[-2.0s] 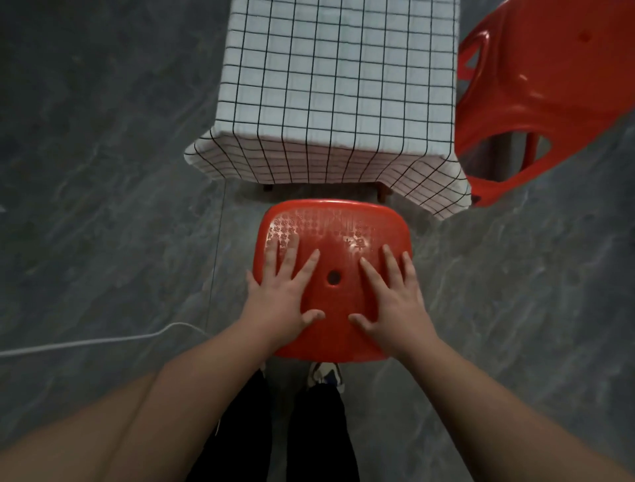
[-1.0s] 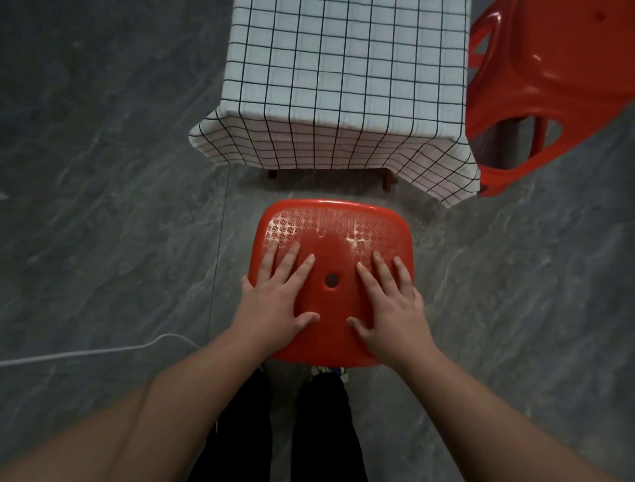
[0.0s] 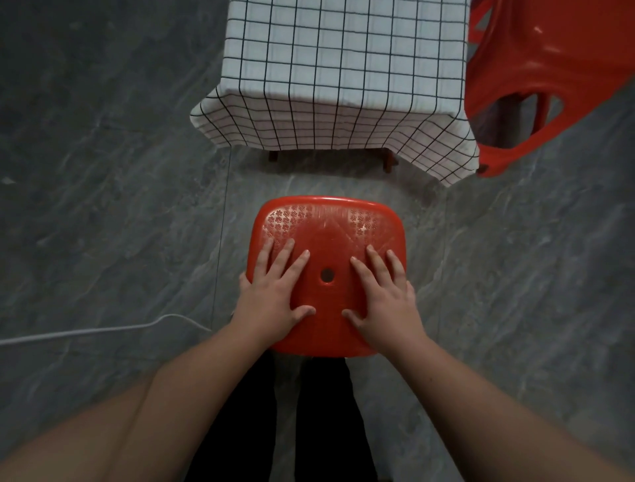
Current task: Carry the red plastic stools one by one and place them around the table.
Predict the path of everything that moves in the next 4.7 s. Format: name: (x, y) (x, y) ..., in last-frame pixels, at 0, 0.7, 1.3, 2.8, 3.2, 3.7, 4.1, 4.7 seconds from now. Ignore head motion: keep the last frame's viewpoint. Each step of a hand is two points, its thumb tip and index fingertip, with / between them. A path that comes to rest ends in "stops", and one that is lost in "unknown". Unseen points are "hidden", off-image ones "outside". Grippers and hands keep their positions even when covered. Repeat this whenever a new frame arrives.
left hand: (316, 306)/(304, 246) (313, 314)/(304, 254) (300, 295)/(292, 242) unknown

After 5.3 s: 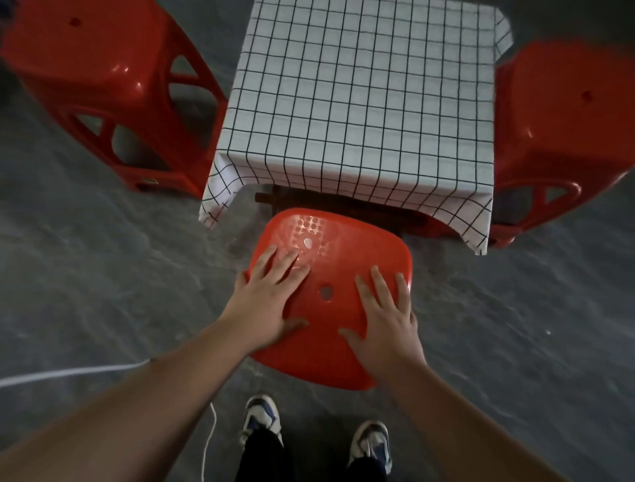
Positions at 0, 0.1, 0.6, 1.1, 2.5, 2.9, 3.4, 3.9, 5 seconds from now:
red plastic stool: (326, 294) (329, 297) (335, 345) (330, 366) (328, 366) (332, 362) stops
left hand: (311, 320)/(306, 259) (313, 326)/(307, 264) (325, 387)/(309, 323) (319, 414)/(304, 347) (316, 418)/(302, 346) (315, 412)/(297, 345) unknown
right hand: (339, 325)/(362, 269) (341, 329)/(363, 272) (354, 388)/(371, 321) (348, 413)/(366, 345) (348, 424)/(365, 359) (356, 421)/(367, 359) unknown

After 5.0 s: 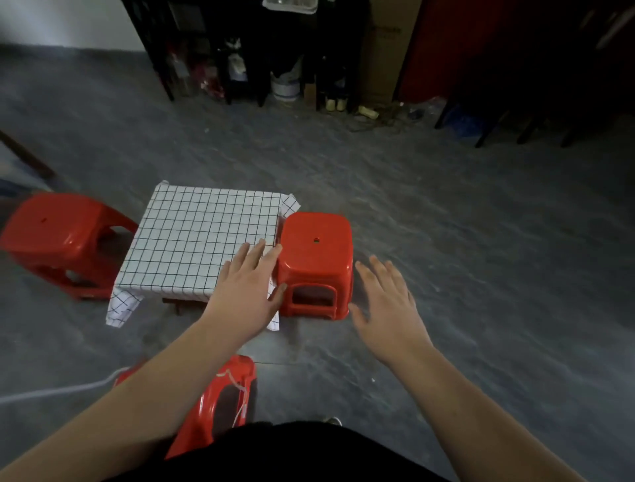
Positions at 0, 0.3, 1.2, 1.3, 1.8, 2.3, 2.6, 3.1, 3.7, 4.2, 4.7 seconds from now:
red plastic stool: (316, 258) (316, 258) (316, 258) (316, 258) (316, 258) (314, 249) (323, 249) (353, 253) (369, 253) stops
left hand: (283, 284)/(276, 244) (272, 242)/(255, 213) (296, 192)/(270, 198) (306, 197)/(281, 203) (327, 242)/(302, 246) (330, 241)/(301, 249) (339, 241)/(310, 247) (372, 245)/(344, 251) (389, 246)/(363, 251) stops
right hand: (352, 300)/(361, 258) (329, 252)/(326, 215) (318, 176)/(296, 165) (325, 176)/(302, 167) (326, 231)/(304, 225) (331, 235)/(307, 227) (340, 235)/(315, 226) (373, 239)/(348, 231) (390, 238)/(365, 231) stops

